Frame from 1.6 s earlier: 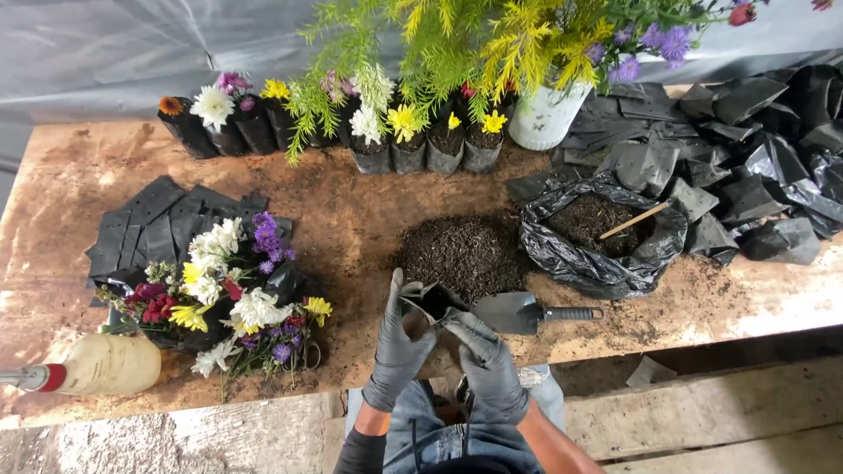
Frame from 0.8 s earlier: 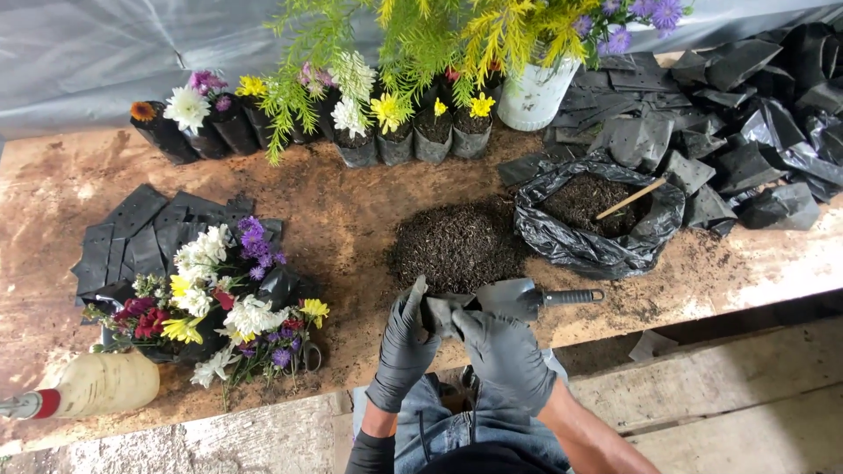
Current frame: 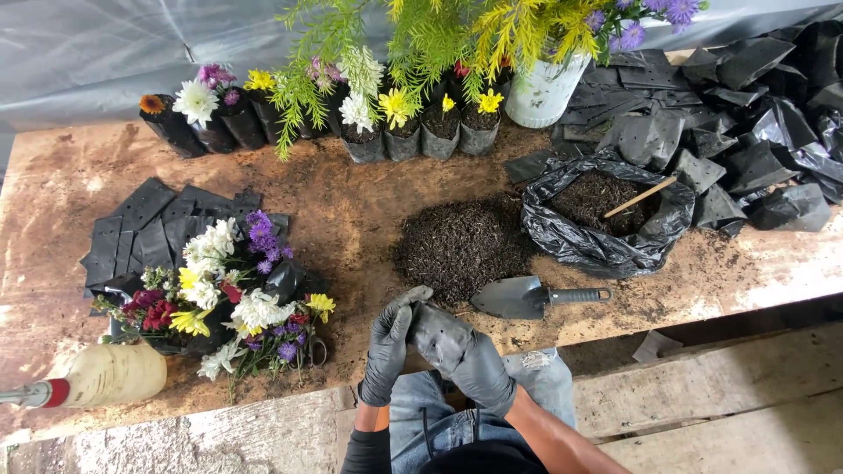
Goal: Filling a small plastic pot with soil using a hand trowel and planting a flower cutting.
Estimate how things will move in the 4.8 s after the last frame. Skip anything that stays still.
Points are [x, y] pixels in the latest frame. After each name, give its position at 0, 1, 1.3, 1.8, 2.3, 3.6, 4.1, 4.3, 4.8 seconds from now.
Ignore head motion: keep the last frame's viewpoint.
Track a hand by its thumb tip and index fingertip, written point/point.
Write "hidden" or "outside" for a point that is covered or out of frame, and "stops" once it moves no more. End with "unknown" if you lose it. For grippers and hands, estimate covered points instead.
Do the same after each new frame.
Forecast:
small black plastic nursery bag pot: [439, 337] [439, 331] [438, 338] [436, 336] [431, 337] [436, 326] [446, 321] [446, 312] [447, 307]
left hand: [408, 309]/[423, 294] [399, 314]/[419, 296] [399, 315]/[418, 300] [395, 312]/[426, 298] [390, 313]/[422, 300] [396, 312]/[423, 296] [429, 354]/[416, 293] [441, 342]/[418, 289] [449, 332]/[404, 284]
right hand: [433, 357]/[425, 343] [437, 340]/[425, 321] [435, 341]/[426, 346] [419, 354]/[415, 328] [419, 356]/[408, 327] [461, 344]/[475, 366] [478, 331]/[475, 333] [473, 323]/[466, 315] [467, 326]/[458, 316]

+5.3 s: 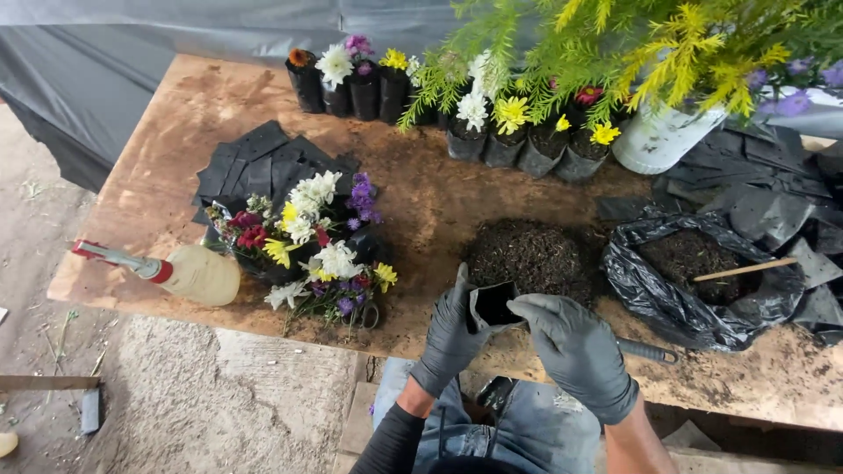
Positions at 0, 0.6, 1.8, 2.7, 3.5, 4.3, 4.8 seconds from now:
dark metal hand trowel: [616, 344] [616, 344] [613, 344] [589, 327] [588, 324] [567, 293] [544, 288]
left hand: [502, 323]/[461, 267] [489, 326]/[469, 265] stops
right hand: [534, 322]/[514, 303] [496, 323]/[489, 294] [614, 345]/[618, 324] [589, 334]/[598, 313] [600, 312]/[598, 307] [568, 280]/[565, 275] [524, 280]/[526, 277]

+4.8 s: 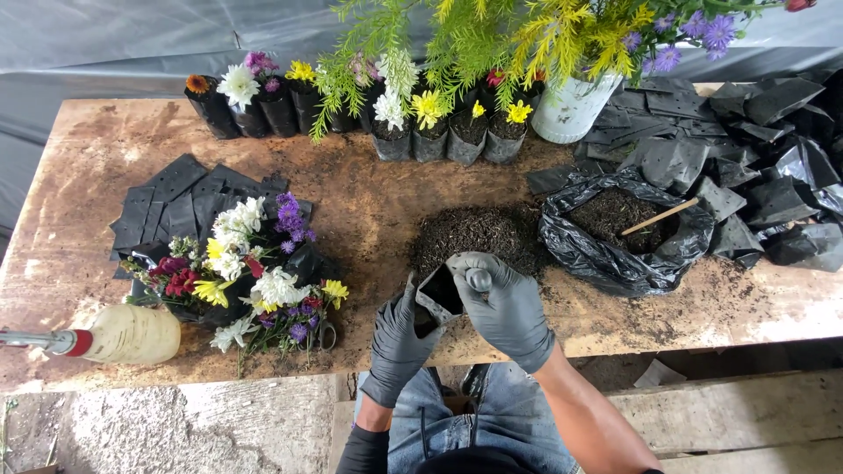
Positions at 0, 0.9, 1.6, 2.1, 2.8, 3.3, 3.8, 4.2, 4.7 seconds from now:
small black plastic nursery bag pot: [436, 299] [439, 298] [442, 299] [441, 301] [452, 295] [440, 302] [442, 294] [440, 295] [443, 303]
dark metal hand trowel: [468, 274] [573, 291] [529, 284] [523, 275] [481, 287] [466, 289] [472, 282] [481, 285] [493, 272]
left hand: [440, 324]/[410, 277] [442, 327]/[409, 276] [436, 319]/[412, 280] [431, 323]/[412, 286] [429, 279]/[428, 300] [423, 283]/[421, 270] [423, 281]/[423, 271] [423, 274]/[424, 263] [450, 334]/[414, 265]
right hand: [450, 269]/[452, 266] [581, 274]/[587, 275] [533, 271]/[537, 269] [533, 261]/[529, 261] [468, 278]/[478, 281] [458, 283]/[459, 279] [463, 276]/[463, 272] [478, 276]/[478, 273] [491, 260]/[492, 262]

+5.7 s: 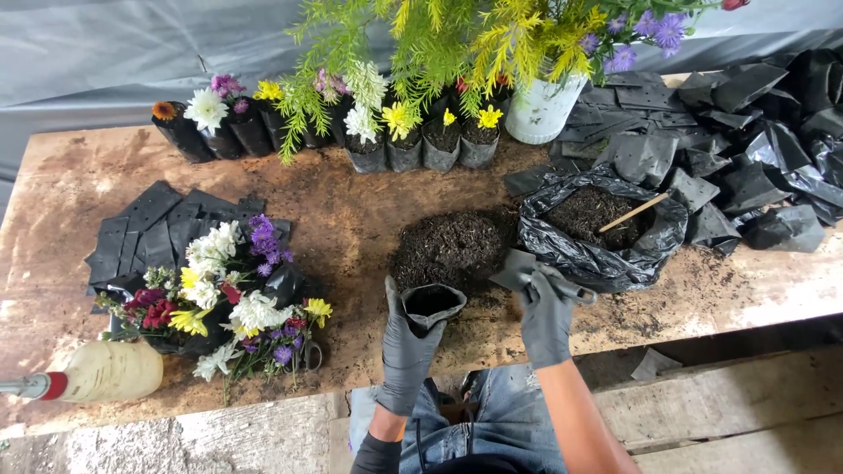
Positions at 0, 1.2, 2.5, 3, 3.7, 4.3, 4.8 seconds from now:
dark metal hand trowel: [537, 278] [472, 302] [454, 290] [568, 306] [517, 286] [483, 297] [467, 301]
left hand: [442, 320]/[385, 281] [443, 327]/[395, 281] [452, 323]/[399, 279] stops
right hand: [534, 274]/[542, 268] [466, 294]/[467, 294] [438, 281]/[441, 277] [582, 294]/[582, 290] [527, 278]/[529, 274] [476, 293]/[482, 294] [458, 296]/[467, 296]

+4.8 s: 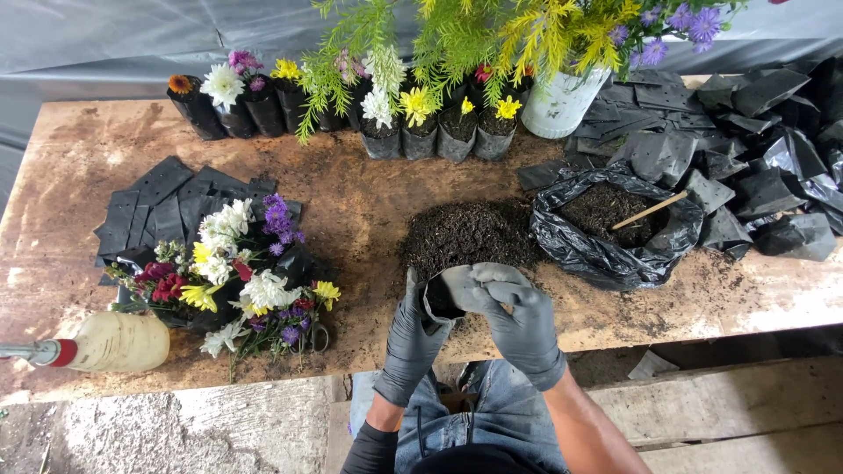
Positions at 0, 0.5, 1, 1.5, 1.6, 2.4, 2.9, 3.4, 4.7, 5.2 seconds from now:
dark metal hand trowel: [478, 290] [478, 292] [570, 273] [523, 267] [521, 267] [500, 292] [485, 296] [575, 276] [506, 300] [494, 304]
right hand: [470, 284]/[479, 284] [460, 285]/[469, 283] [583, 270]/[587, 266] [523, 259]/[526, 260] [526, 258]/[527, 260] [489, 294]/[495, 298] [479, 298]/[479, 300] [583, 273]/[591, 277] [502, 300]/[502, 299] [485, 307]/[484, 307]

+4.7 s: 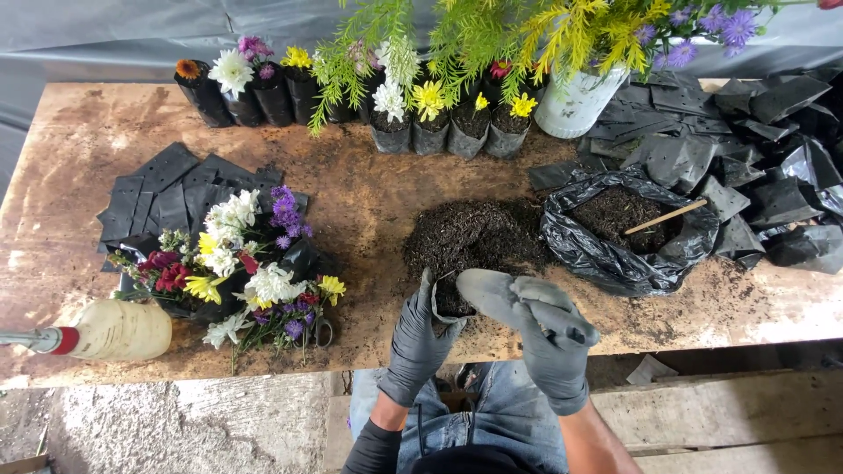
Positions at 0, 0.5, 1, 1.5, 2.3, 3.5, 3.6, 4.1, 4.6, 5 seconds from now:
small black plastic nursery bag pot: [449, 300] [450, 300] [453, 299] [453, 299] [455, 299] [434, 300] [429, 297] [426, 302] [432, 299] [441, 297]
dark metal hand trowel: [519, 304] [506, 308] [534, 309] [521, 303] [564, 303] [514, 307] [519, 300] [558, 307] [536, 280] [510, 292]
left hand: [463, 320]/[425, 273] [462, 319]/[419, 273] [462, 320]/[422, 272] [462, 320]/[423, 273] [468, 324]/[431, 272] [456, 314]/[414, 275] [455, 316]/[410, 271] [450, 313]/[407, 269] [453, 310]/[399, 263] [464, 308]/[406, 261]
right hand: [514, 304]/[515, 304] [497, 311]/[496, 311] [533, 306]/[531, 300] [513, 304]/[516, 297] [563, 300]/[568, 292] [511, 307]/[516, 295] [522, 297]/[518, 293] [568, 296]/[564, 295] [551, 271]/[558, 274] [506, 288]/[507, 295]

